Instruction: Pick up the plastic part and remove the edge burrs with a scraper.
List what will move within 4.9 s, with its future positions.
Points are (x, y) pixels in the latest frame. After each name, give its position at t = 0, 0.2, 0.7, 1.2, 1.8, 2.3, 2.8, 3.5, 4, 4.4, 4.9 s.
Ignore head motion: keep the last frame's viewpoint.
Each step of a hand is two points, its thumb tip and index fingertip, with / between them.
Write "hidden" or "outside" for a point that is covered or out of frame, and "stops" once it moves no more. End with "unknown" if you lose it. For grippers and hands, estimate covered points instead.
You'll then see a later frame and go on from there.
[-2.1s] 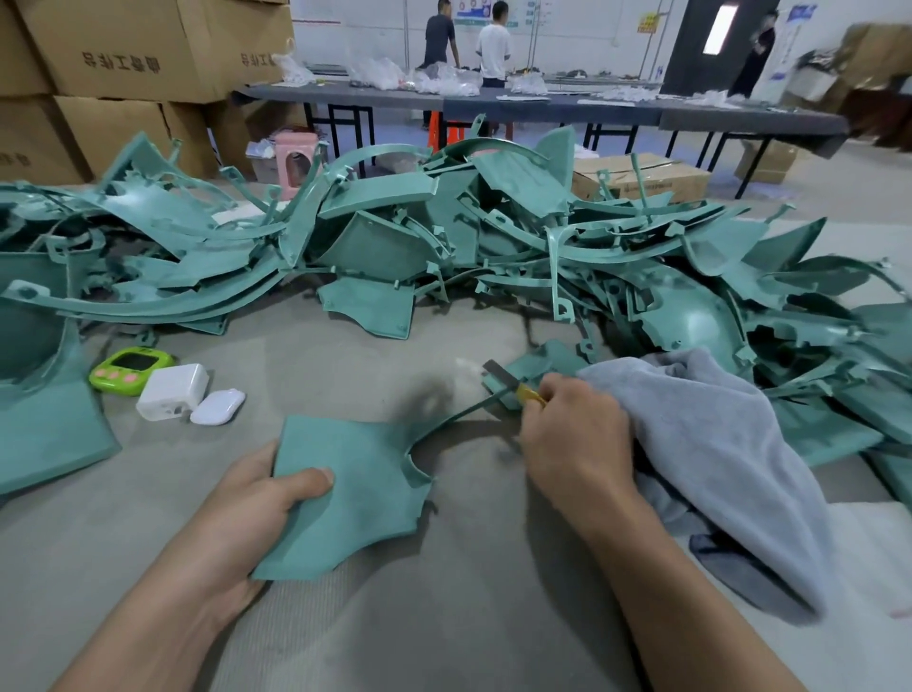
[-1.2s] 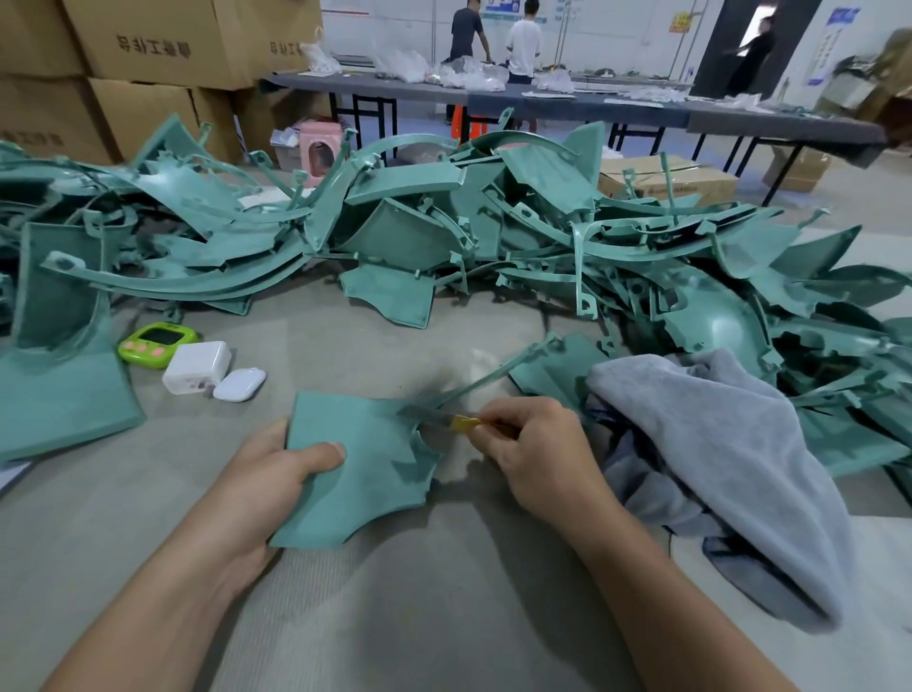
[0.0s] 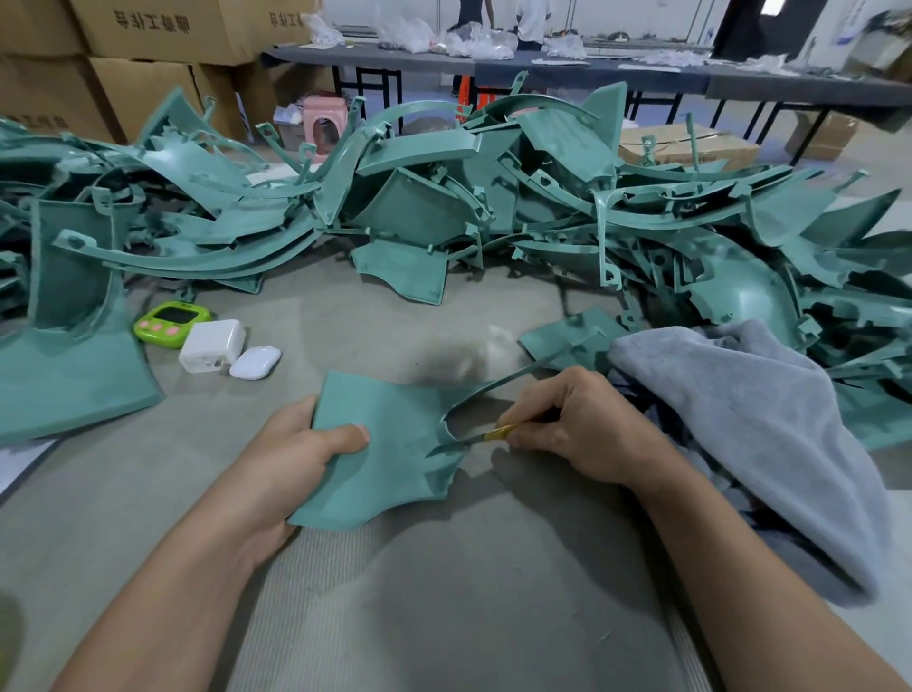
green plastic part with long thin arm: (388, 444) (387, 443) (389, 448) (388, 447) (369, 424) (368, 421) (364, 415) (355, 409) (354, 409) (364, 410) (363, 408)
yellow-handled scraper: (494, 434) (488, 422) (491, 430) (490, 426) (482, 430) (487, 400) (481, 399) (470, 409) (473, 397) (481, 389) (490, 393)
left hand: (366, 436)/(376, 423) (367, 437)/(379, 423) (368, 441)/(384, 427) (369, 441)/(383, 427) (350, 422)/(364, 413) (347, 420)/(360, 410) (342, 417)/(356, 409) (342, 412)/(355, 406) (342, 414)/(359, 409) (345, 414)/(361, 405) (343, 410)/(353, 402)
right hand: (507, 434)/(494, 430) (498, 425)/(487, 420) (495, 429)/(486, 425) (495, 426)/(489, 422) (486, 435)/(486, 438) (490, 403)/(491, 410) (485, 413)/(482, 416) (482, 413)/(481, 422) (482, 401)/(479, 414) (487, 398)/(483, 413) (493, 400)/(490, 408)

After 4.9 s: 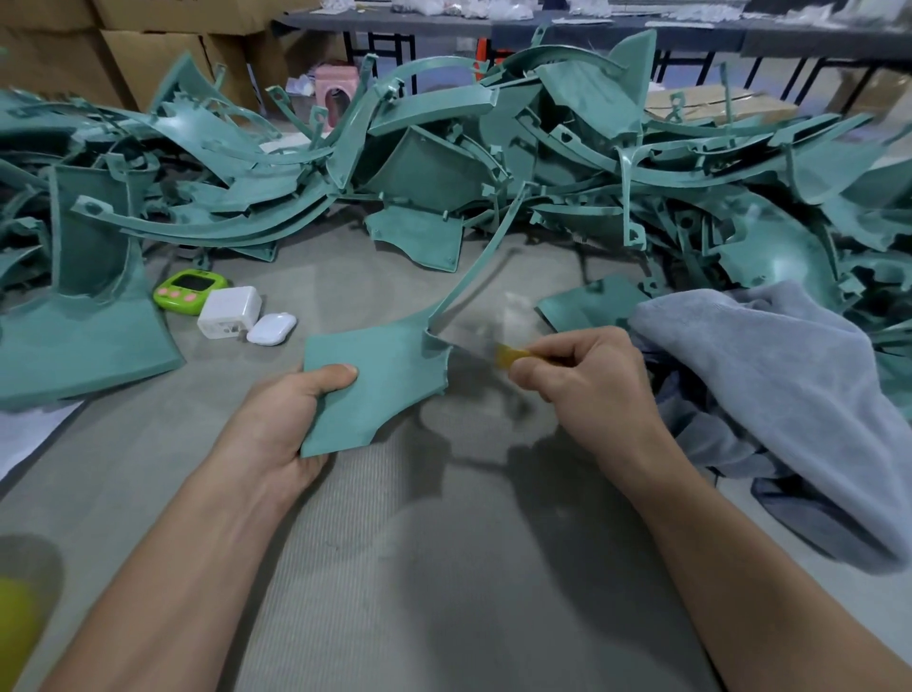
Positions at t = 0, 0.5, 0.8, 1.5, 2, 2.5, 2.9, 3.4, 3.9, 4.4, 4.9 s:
green plastic part with long thin arm: (378, 372) (372, 342) (380, 345) (442, 354) (460, 433) (403, 372) (401, 373) (386, 369) (383, 352) (419, 351) (397, 340)
yellow-handled scraper: (506, 357) (452, 356) (446, 367) (522, 324) (511, 374) (497, 339) (518, 339) (485, 386) (491, 351) (434, 391) (453, 369)
left hand: (357, 374)/(368, 367) (351, 345)/(360, 349) (359, 351)/(366, 356) (415, 354)/(430, 353) (429, 389)/(453, 377) (357, 348)/(385, 352) (359, 353)/(391, 356) (345, 350)/(367, 351) (337, 362)/(354, 338) (387, 357)/(398, 358) (370, 348)/(361, 362)
right hand: (509, 364)/(505, 372) (456, 369)/(456, 376) (451, 378)/(458, 399) (496, 346)/(491, 351) (508, 402)/(502, 404) (488, 365)/(475, 373) (508, 363)/(508, 380) (475, 417)/(472, 422) (485, 375)/(480, 389) (433, 400)/(447, 415) (450, 377)/(447, 381)

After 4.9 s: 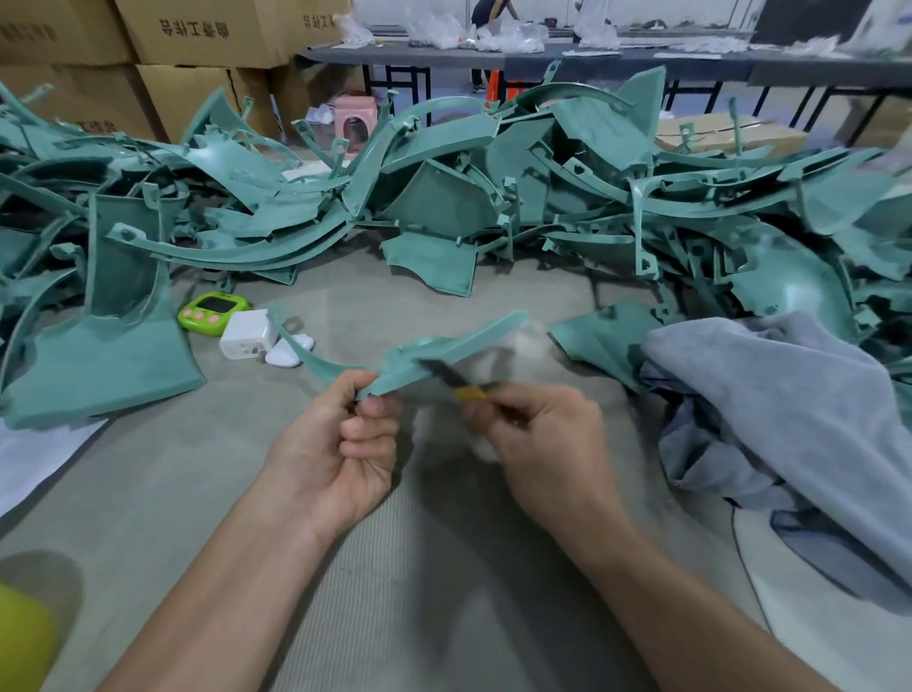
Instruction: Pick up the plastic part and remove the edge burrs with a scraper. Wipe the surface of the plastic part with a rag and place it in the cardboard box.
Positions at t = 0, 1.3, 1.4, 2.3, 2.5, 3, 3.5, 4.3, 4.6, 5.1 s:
green plastic part with long thin arm: (413, 362) (441, 448) (445, 448) (429, 368) (441, 378) (372, 362) (393, 348) (397, 335) (386, 333) (386, 339)
yellow-handled scraper: (467, 392) (530, 365) (510, 375) (506, 359) (477, 374) (550, 401) (550, 401) hidden hidden hidden
grey-blue rag: (787, 431) (787, 431) (787, 431) (787, 431) (787, 431) (787, 431) (780, 378) (597, 422) (572, 447) (586, 442)
left hand: (387, 370)/(378, 384) (415, 428)/(421, 424) (422, 418)/(439, 421) (431, 419)/(448, 369) (435, 433)/(461, 382) (356, 376)/(343, 345) (394, 374)/(376, 288) (417, 382)/(410, 296) (372, 338)/(374, 300) (392, 385)/(390, 302)
right hand: (464, 400)/(461, 403) (513, 391)/(499, 395) (503, 400)/(489, 412) (512, 366)/(503, 380) (484, 382)/(502, 424) (618, 348)/(633, 311) (586, 328)/(576, 262) (463, 262)/(448, 265) (380, 417)/(374, 353) (416, 358)/(408, 346)

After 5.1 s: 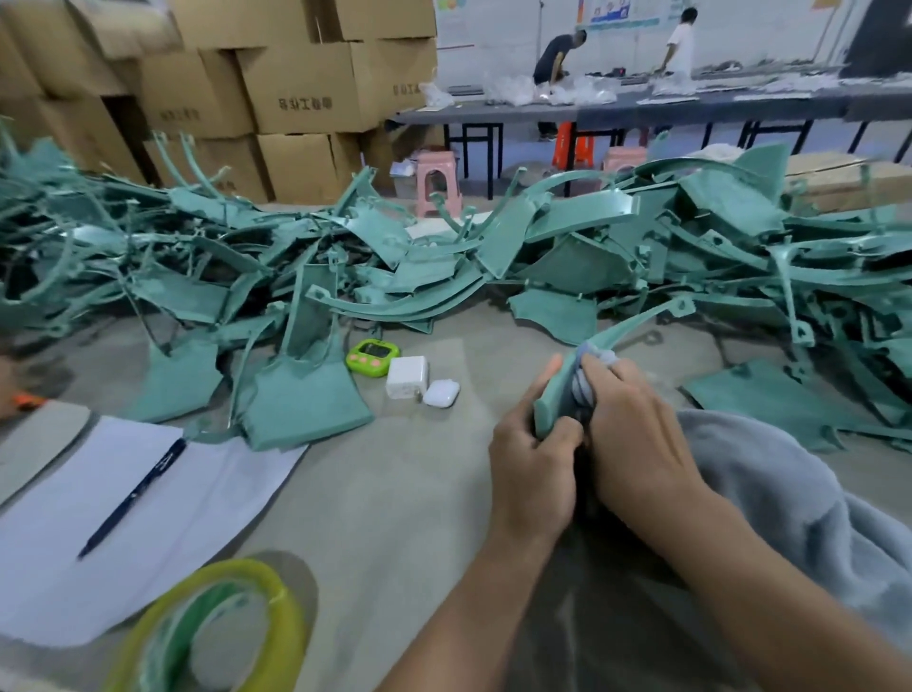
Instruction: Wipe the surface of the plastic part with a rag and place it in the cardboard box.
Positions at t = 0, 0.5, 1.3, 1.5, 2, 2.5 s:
green plastic part with long thin arm: (563, 392) (622, 396) (580, 471) (553, 484) (561, 445) (853, 511)
grey-blue rag: (770, 499) (700, 454) (788, 500) (770, 506) (896, 497) outside
left hand: (568, 433)/(567, 361) (614, 460)/(627, 369) (560, 434)/(555, 426) (529, 423)/(547, 441) (490, 416)/(507, 413) (856, 523)/(775, 495)
right hand: (576, 408)/(568, 397) (687, 339)/(688, 351) (631, 402)/(614, 368) (577, 476)/(552, 433) (731, 505)/(702, 497) (907, 441)/(855, 436)

